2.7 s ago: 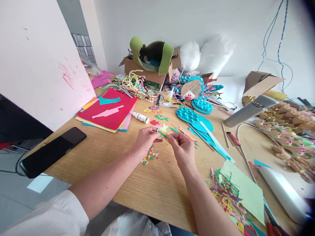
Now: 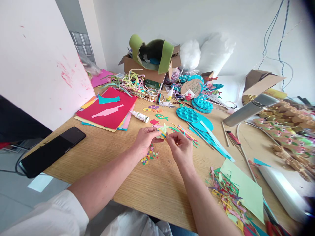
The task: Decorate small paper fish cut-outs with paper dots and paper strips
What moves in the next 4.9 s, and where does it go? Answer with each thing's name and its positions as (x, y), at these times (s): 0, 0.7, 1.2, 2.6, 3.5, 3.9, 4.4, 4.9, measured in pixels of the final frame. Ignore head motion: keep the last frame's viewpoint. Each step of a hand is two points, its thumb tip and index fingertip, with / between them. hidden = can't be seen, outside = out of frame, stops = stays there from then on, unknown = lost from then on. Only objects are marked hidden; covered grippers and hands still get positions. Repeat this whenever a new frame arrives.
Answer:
left hand: (164, 132)/(163, 132) (165, 133)/(165, 130) (166, 133)/(166, 131) (156, 128)/(158, 126) (157, 131)/(160, 129) (156, 130)/(159, 129) (156, 131)/(160, 130) (159, 132)/(162, 129)
right hand: (167, 136)/(168, 140) (167, 134)/(166, 138) (166, 137)/(166, 140) (180, 142)/(177, 143) (180, 141)/(179, 141) (177, 138)/(175, 139) (172, 140)/(171, 141) (175, 133)/(174, 138)

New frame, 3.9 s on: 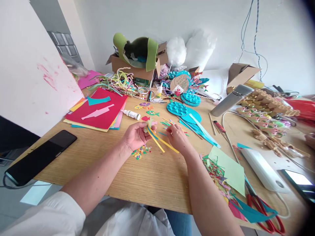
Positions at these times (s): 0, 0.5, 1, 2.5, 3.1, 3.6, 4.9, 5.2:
pale green paper cut-out with strip tails: (150, 124) (149, 124) (151, 127) (153, 127) (149, 123) (151, 127) (155, 128) (154, 127)
teal paper strip: hidden hidden (167, 134) (166, 128) (167, 124) (168, 124) (165, 129) (165, 128)
left hand: (146, 125)/(149, 124) (146, 126)/(149, 125) (149, 127)/(150, 124) (151, 128)/(153, 125) (147, 124)/(146, 122) (149, 126)/(154, 122) (153, 129)/(153, 127) (152, 128)/(153, 126)
right hand: (167, 132)/(167, 132) (164, 134)/(163, 135) (164, 126)/(164, 131) (166, 127)/(166, 128) (167, 133)/(164, 122) (168, 125)/(168, 126) (165, 129)/(166, 131) (163, 131)/(164, 134)

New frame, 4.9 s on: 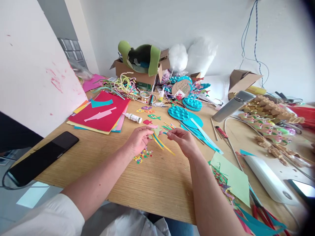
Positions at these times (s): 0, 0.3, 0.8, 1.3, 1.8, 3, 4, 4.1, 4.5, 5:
teal paper strip: (167, 133) (167, 132) (175, 134) (166, 129) (155, 132) stops
right hand: (166, 134)/(167, 136) (165, 135)/(166, 138) (176, 126)/(176, 132) (167, 131)/(169, 135) (157, 133)/(158, 134) (158, 132)/(159, 134) unknown

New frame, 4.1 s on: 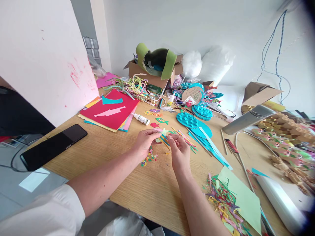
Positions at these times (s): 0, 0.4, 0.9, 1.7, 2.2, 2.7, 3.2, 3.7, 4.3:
right hand: (168, 136)/(166, 139) (167, 136)/(168, 140) (167, 137)/(168, 141) (164, 139)/(163, 143) (164, 138)/(163, 142) (214, 132)/(204, 139) (201, 132)/(195, 139) (208, 136)/(202, 139) (184, 140)/(180, 137)

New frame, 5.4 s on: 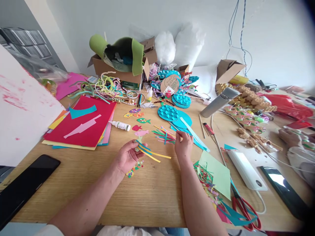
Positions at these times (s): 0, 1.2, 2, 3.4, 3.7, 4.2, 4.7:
pale green paper cut-out with strip tails: (140, 140) (139, 139) (143, 142) (161, 111) stops
orange paper strip: hidden hidden (188, 125) (164, 118) stops
left hand: (138, 144)/(137, 142) (137, 144)/(136, 141) (141, 147)/(139, 144) (163, 113)/(163, 113) stops
right hand: (178, 134)/(175, 133) (158, 127)/(157, 128) (189, 113)/(188, 116) (164, 111)/(168, 106) stops

